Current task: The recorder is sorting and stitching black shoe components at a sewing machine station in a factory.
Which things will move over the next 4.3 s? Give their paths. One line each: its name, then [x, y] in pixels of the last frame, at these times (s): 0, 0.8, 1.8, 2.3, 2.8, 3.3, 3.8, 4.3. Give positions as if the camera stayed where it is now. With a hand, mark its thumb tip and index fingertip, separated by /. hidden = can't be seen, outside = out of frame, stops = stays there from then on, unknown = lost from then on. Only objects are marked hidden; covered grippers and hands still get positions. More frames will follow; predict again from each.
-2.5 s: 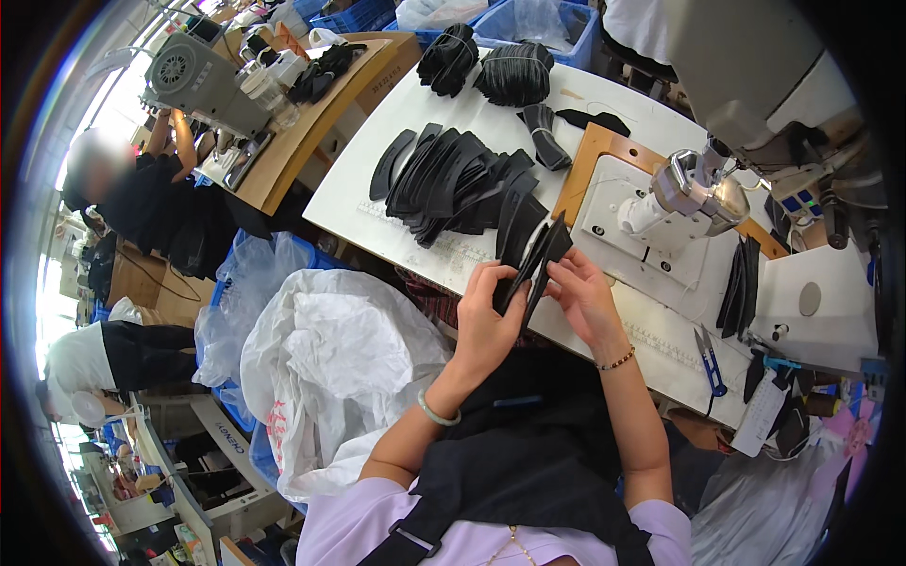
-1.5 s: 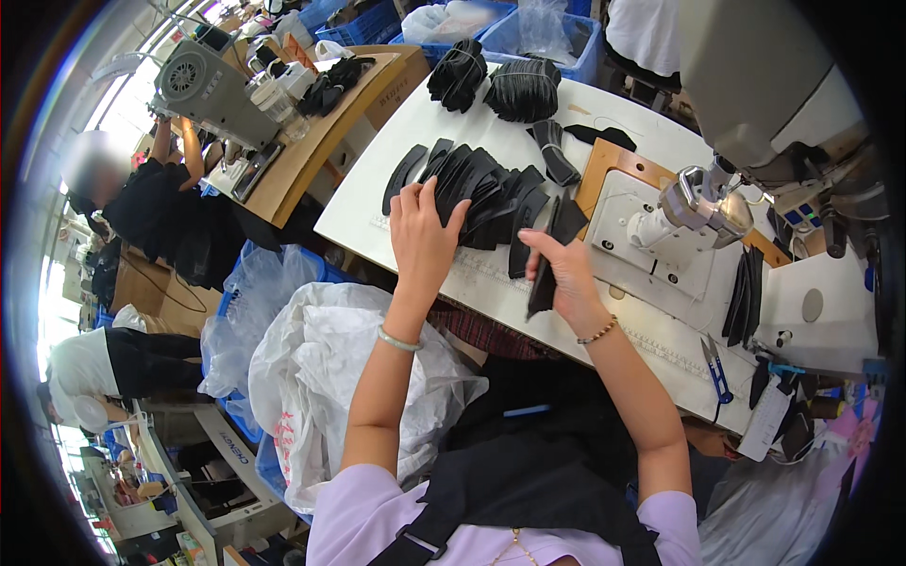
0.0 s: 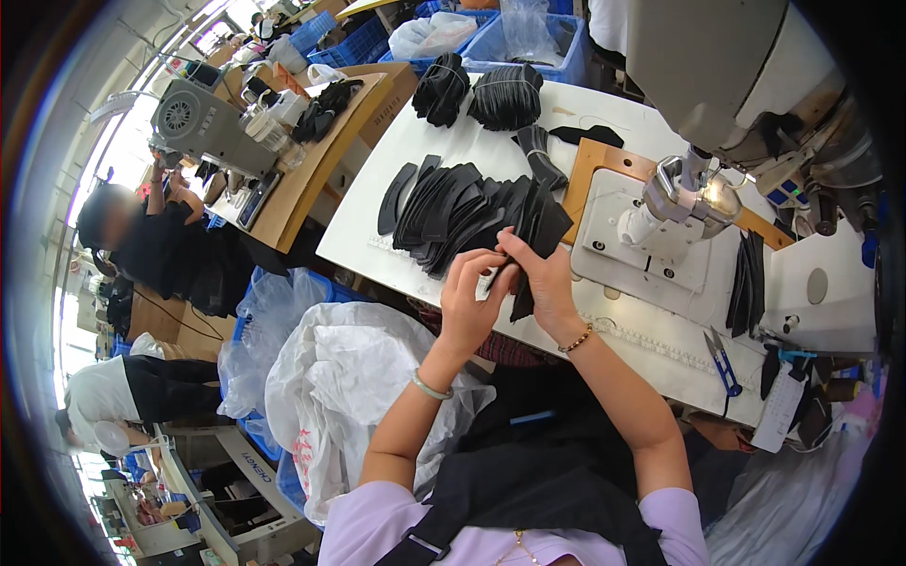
stack of black curved shoe pieces: [537, 241] [565, 255] [555, 256] [552, 252] [564, 283] [731, 273] [724, 285] [724, 285]
left hand: [498, 267]/[492, 260] [445, 208]/[434, 201] [428, 214]/[416, 203] [435, 211]/[426, 194] [525, 313]/[530, 291] [441, 236]/[428, 217] [451, 229]/[438, 210] [471, 241]/[455, 221]
right hand: [507, 236]/[506, 238] [567, 232]/[554, 237] [552, 242]/[543, 224] [547, 244]/[538, 223] [549, 278]/[541, 262] [709, 266]/[746, 253] [660, 277]/[669, 256] [519, 252]/[548, 224]

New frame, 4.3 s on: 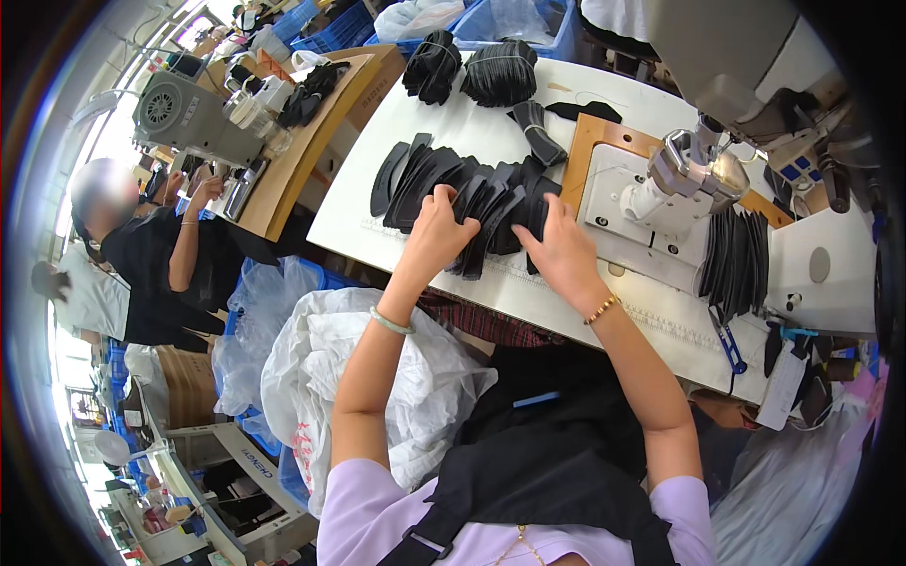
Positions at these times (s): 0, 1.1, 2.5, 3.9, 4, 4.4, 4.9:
stack of black curved shoe pieces: [535, 205] [518, 192] [561, 222] [535, 232] [536, 235] [576, 238] [775, 281]
stack of black curved shoe pieces: [474, 219] [468, 226] [459, 225] [484, 236] [485, 237] [474, 242] [439, 240]
left hand: [469, 218]/[451, 199] [486, 229]/[451, 200] [481, 233]/[458, 211] [515, 249]/[514, 230] [516, 250]/[513, 228] [501, 254]/[494, 239] [453, 249]/[455, 232]
right hand: [519, 229]/[548, 200] [492, 210]/[539, 199] [542, 215]/[545, 206] [529, 225]/[530, 220] [530, 228]/[532, 222] [573, 229]/[566, 223] [774, 269]/[782, 260]

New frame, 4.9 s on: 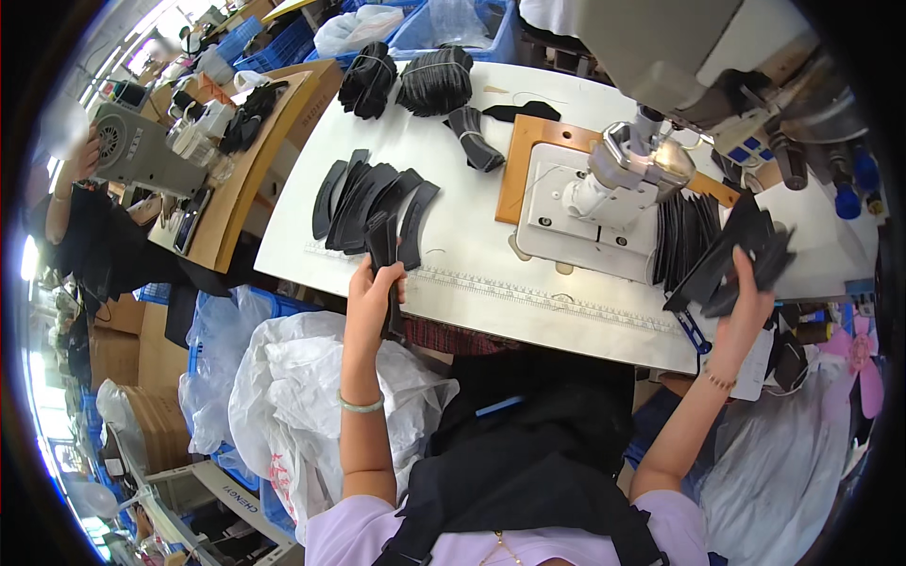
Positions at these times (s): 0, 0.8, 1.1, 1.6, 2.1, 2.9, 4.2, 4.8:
stack of black curved shoe pieces: [733, 260] [709, 248] stops
stack of black curved shoe pieces: [384, 258] [471, 262] [491, 263] [479, 270] [479, 259] [503, 262] [496, 271] [486, 270]
left hand: [398, 266]/[399, 248] [488, 275]/[482, 259] [490, 284]/[464, 236] [470, 274]/[488, 280] [477, 271]/[468, 261] [480, 275]/[478, 265] [386, 231]/[364, 223] [408, 255]/[387, 240]
right hand: [730, 249]/[739, 239] [523, 275]/[537, 243] [494, 252]/[491, 256] [488, 268]/[485, 262] [492, 263]/[495, 262] [485, 258]/[486, 244] [479, 252]/[470, 246] [467, 254]/[461, 245]

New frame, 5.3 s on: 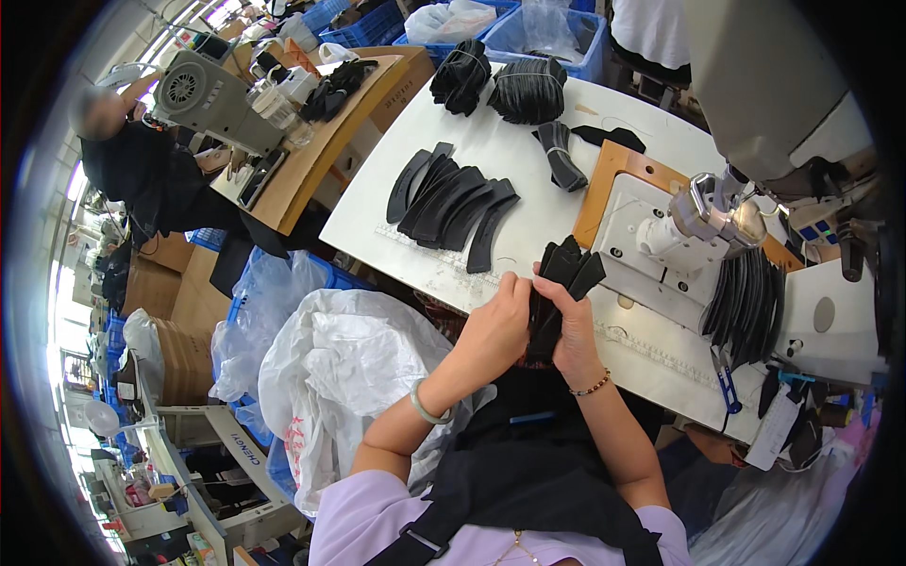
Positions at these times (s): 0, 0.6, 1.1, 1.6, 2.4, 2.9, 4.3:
stack of black curved shoe pieces: [561, 293] [583, 295] [576, 292] [579, 297] [579, 294] [589, 282] [564, 276]
left hand: [521, 318]/[526, 285] [440, 208]/[431, 190] [537, 300]/[545, 265] [452, 213]/[441, 195] [525, 306]/[545, 263] [548, 329]/[559, 274] [438, 227]/[430, 211]
right hand: [542, 278]/[540, 262] [571, 271]/[562, 266] [565, 273]/[559, 262] [566, 276]/[559, 271] [570, 273]/[565, 265] [570, 262]/[578, 248] [506, 214]/[490, 208]

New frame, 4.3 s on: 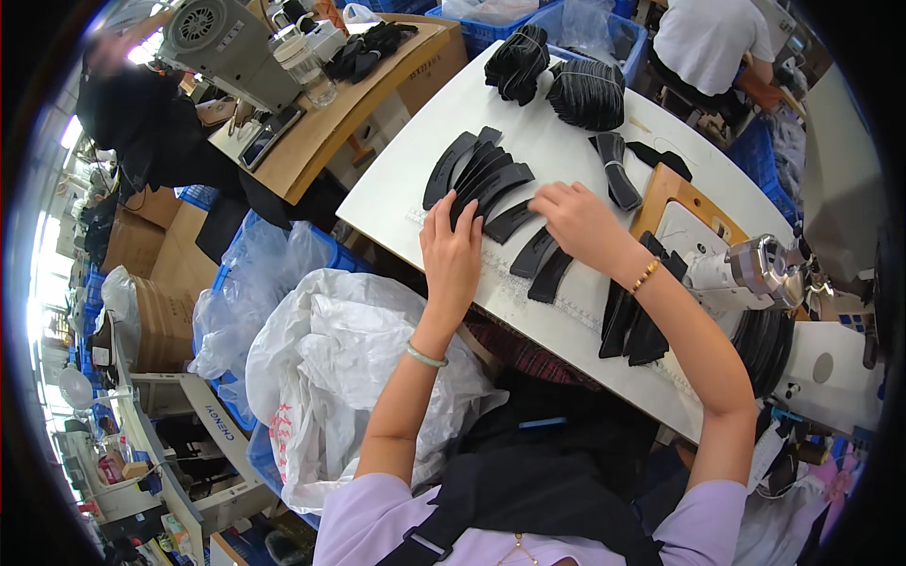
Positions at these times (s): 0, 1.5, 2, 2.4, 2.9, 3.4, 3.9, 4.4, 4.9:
stack of black curved shoe pieces: [637, 311] [637, 311] [637, 311] [637, 311] [637, 311] [637, 311] [604, 264] [593, 243] [593, 243]
fanned pile of black shoe pieces: [484, 187] [504, 209] [504, 207] [520, 217] [531, 222] [527, 225] [536, 218] [517, 192] [517, 192]
small tied bundle of black pieces: [616, 168] [616, 168] [616, 168] [616, 168] [616, 168] [616, 168] [616, 168] [616, 168] [642, 149]
left hand: [477, 221]/[471, 203] [457, 211]/[440, 196] [464, 210]/[441, 193] [441, 200]/[433, 191] [473, 181]/[453, 167] [482, 157]/[451, 135] [533, 232]/[519, 184] [588, 165]/[564, 138] [634, 167]/[618, 135]
right hand: [554, 220]/[538, 211] [488, 159]/[452, 153] [481, 170]/[468, 167] [543, 181]/[512, 171] [566, 165]/[538, 154] [611, 225]/[600, 186] [556, 316]/[575, 264] [638, 335]/[653, 313] [778, 328]/[793, 326]

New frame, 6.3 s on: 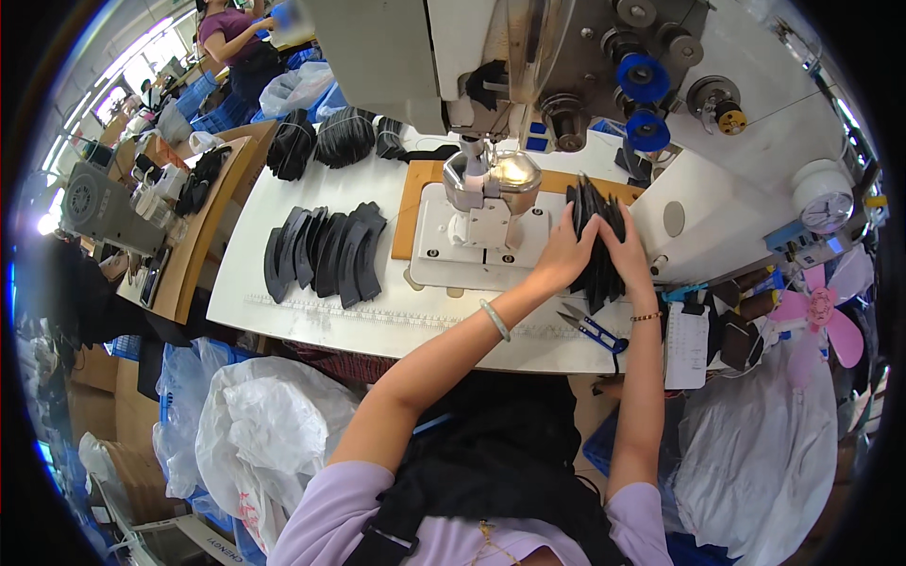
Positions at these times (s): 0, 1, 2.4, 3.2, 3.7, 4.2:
stack of black curved shoe pieces: [596, 241] [351, 246] [397, 244] stops
stack of black curved shoe pieces: [612, 241] [375, 243] hidden hidden hidden hidden
large white woven sack: [750, 450] [750, 450] [750, 450] [755, 469] [730, 474] [720, 515]
left hand: [594, 218]/[567, 202] [336, 241]/[312, 226] [594, 397]/[600, 400] [596, 374]/[598, 377] [600, 371]/[598, 372] [682, 512]/[705, 516]
right hand: [598, 219]/[619, 202] [347, 233]/[391, 194] [673, 451]/[680, 451] [679, 521]/[691, 517] [642, 504]/[651, 499] [595, 548]/[605, 534]

